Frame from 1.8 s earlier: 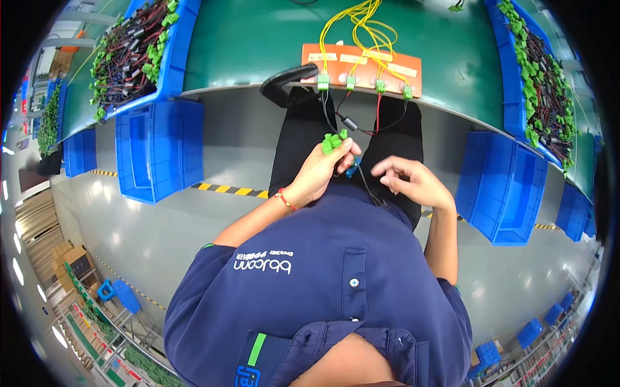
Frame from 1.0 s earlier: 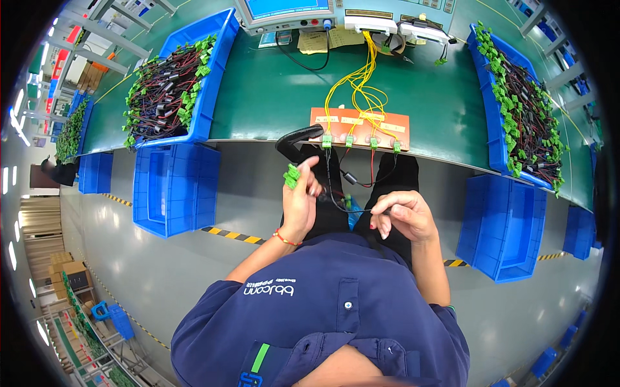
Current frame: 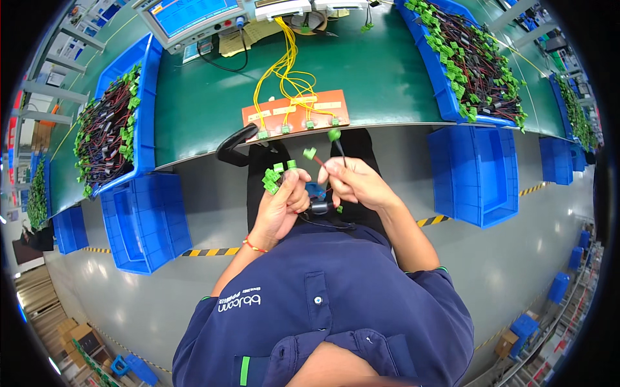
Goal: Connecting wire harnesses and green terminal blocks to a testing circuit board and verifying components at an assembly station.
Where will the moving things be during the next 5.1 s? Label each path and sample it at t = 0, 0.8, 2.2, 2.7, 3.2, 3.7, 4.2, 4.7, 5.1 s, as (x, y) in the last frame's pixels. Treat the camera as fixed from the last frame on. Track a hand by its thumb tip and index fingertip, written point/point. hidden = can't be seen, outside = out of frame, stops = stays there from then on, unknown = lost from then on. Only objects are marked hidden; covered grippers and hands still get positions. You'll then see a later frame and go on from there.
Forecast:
bunch of wire harnesses with green plugs: (274, 181) (270, 185) (280, 181) (284, 175) (289, 169) (313, 157) (306, 168) (303, 158) (286, 159)
red and black wire harness with green plugs: hidden (491, 68) (559, 155) (547, 129) (382, 137) (345, 181) (342, 164) (335, 162) (316, 173)
left hand: (296, 172)/(308, 180) (284, 174)/(307, 182) (300, 170)/(320, 182) unknown
right hand: (333, 164)/(323, 182) (490, 49)/(488, 56) (569, 157)/(553, 127) (540, 119)/(537, 110) (381, 168)/(376, 162) (373, 178)/(357, 169) (429, 86)/(425, 75) (373, 138)/(374, 131) (478, 74)/(478, 69)

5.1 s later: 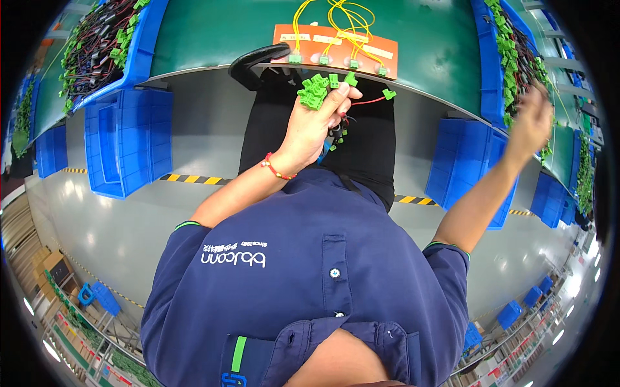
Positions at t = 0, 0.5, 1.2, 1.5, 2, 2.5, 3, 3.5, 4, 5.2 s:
bunch of wire harnesses with green plugs: (314, 93) (270, 91) (274, 88) (261, 87) (265, 83) (272, 106) (295, 116) (258, 113) (261, 114) (324, 155)
red and black wire harness with green plugs: (344, 118) (311, 112) (325, 111) (310, 110) (312, 106) (310, 110) (322, 118) (320, 118) (312, 113) (323, 118)
left hand: (347, 86)/(358, 97) (287, 78)/(300, 86) (289, 72)/(297, 78) (281, 76)/(297, 76) (296, 71)/(296, 68) (294, 101)/(304, 94) (321, 126)/(332, 111) (281, 98)/(289, 89) (283, 98)/(292, 92) (349, 159)/(353, 168)
right hand: (533, 95)/(533, 90) (398, 99)/(392, 89) (366, 90)/(348, 88) (331, 81)/(311, 92) (328, 76)/(311, 90) (329, 71)/(309, 82) (362, 108)/(342, 116) (380, 100)/(361, 102) (364, 80)/(333, 89) (388, 101)/(373, 100)

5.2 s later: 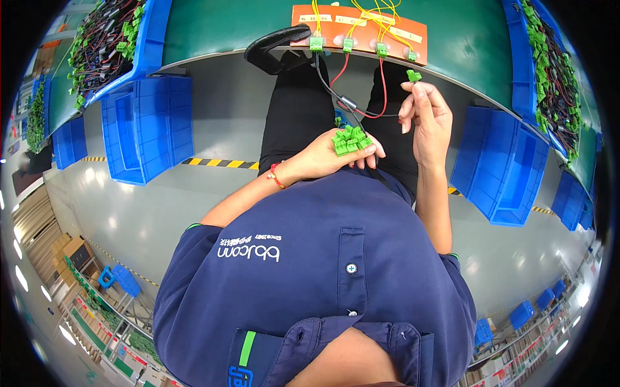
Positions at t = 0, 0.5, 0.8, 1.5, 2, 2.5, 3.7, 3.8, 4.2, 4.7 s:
bunch of wire harnesses with green plugs: (350, 142) (341, 138) (339, 139) (335, 129) (335, 128) (297, 70) hidden hidden outside outside
red and black wire harness with green plugs: (348, 104) (348, 94) (345, 94) (344, 96) (346, 91) (342, 88) hidden hidden hidden hidden
left hand: (376, 148)/(380, 157) (370, 148)/(377, 156) (365, 150)/(372, 156) (365, 137)/(375, 143) (354, 132)/(368, 130) (314, 56)/(335, 58) unknown
right hand: (417, 87)/(401, 86) (417, 79)/(406, 74) (410, 76)/(399, 73) (415, 99)/(398, 100) (421, 154)/(414, 145) (426, 115)/(427, 117) (360, 129)/(343, 120) (364, 124)/(349, 116) (394, 125)/(382, 118) (553, 88)/(548, 76)

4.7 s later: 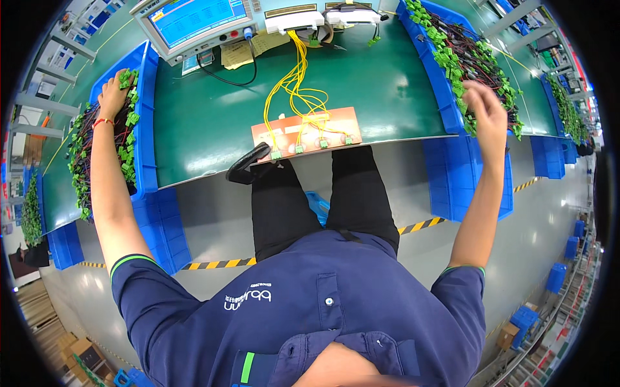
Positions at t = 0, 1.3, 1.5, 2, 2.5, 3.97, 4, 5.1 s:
red and black wire harness with green plugs: hidden (341, 197) (340, 197) (315, 195) (299, 192) (309, 204) stops
left hand: (129, 82)/(124, 73) (330, 187)/(344, 172) (332, 196)/(347, 180) (289, 178)/(302, 177) (280, 165)/(293, 166) (319, 207)/(323, 208) (321, 208)/(324, 209) (321, 211)/(323, 200)
right hand: (469, 92)/(462, 84) (345, 200)/(342, 193) (343, 192)/(337, 186) (343, 168)/(333, 163) (321, 177)/(314, 165) (310, 153)/(299, 160) (310, 153)/(298, 160) (334, 157)/(321, 164)

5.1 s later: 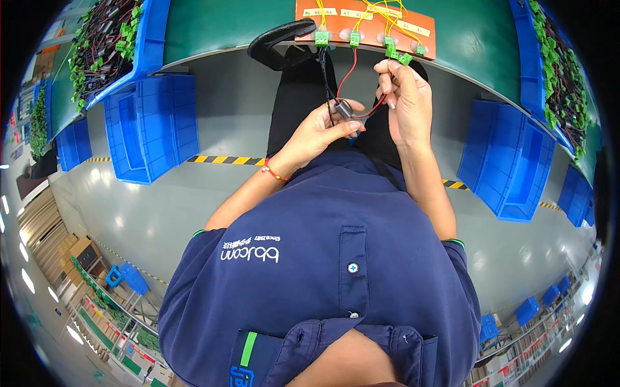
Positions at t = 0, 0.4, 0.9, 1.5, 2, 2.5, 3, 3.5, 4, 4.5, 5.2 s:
red and black wire harness with green plugs: (344, 109) (346, 112) (349, 108) (353, 111) (347, 98) (354, 91) (349, 114) (364, 156) (333, 124) (341, 113) (381, 97)
red and black wire harness with green plugs: hidden hidden hidden hidden hidden hidden hidden hidden (555, 50) hidden (410, 103)
left hand: (358, 123)/(363, 112) (360, 125)/(365, 116) (357, 131)/(357, 120) (355, 135)/(351, 132) (360, 111)/(368, 133) (320, 60)/(326, 62) (343, 55)/(359, 65) (352, 103)/(358, 121) (336, 86)/(368, 117) (365, 89)/(391, 103) (413, 91)/(425, 94)
right hand: (394, 64)/(376, 67) (396, 56)/(376, 57) (417, 70)/(397, 67) (425, 67)/(414, 66) (404, 145)/(391, 133) (429, 142)/(403, 139) (415, 86)/(398, 77) (413, 144)/(403, 134) (549, 41)/(551, 37) unknown

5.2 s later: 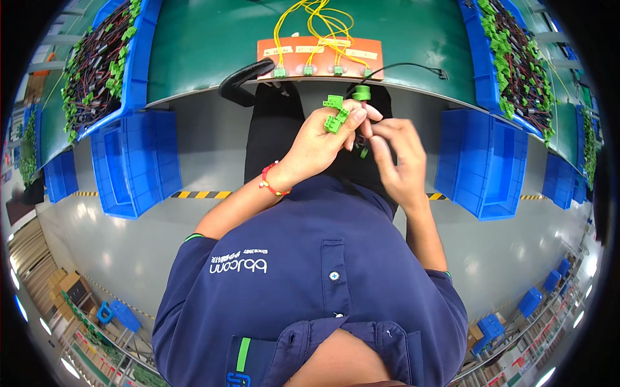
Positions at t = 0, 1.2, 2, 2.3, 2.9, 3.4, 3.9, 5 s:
red and black wire harness with green plugs: (336, 122) (265, 108) (262, 99) (265, 114) (292, 132) (274, 145) (295, 119) (261, 127)
red and black wire harness with green plugs: (364, 124) (303, 127) (302, 118) (308, 119) (318, 125) (311, 131) (319, 130) (311, 138)
left hand: (364, 113)/(378, 113) (282, 92)/(294, 108) (276, 85)/(290, 92) (286, 106)/(299, 98) (312, 121)/(331, 128) (288, 122)/(289, 107) (330, 112)/(331, 106) (273, 105)/(292, 97)
right hand: (375, 139)/(379, 129) (320, 91)/(306, 103) (319, 83)/(301, 92) (316, 121)/(312, 111) (349, 157)/(341, 138) (371, 131)/(364, 121) (332, 122)/(329, 120) (353, 86)/(335, 89)

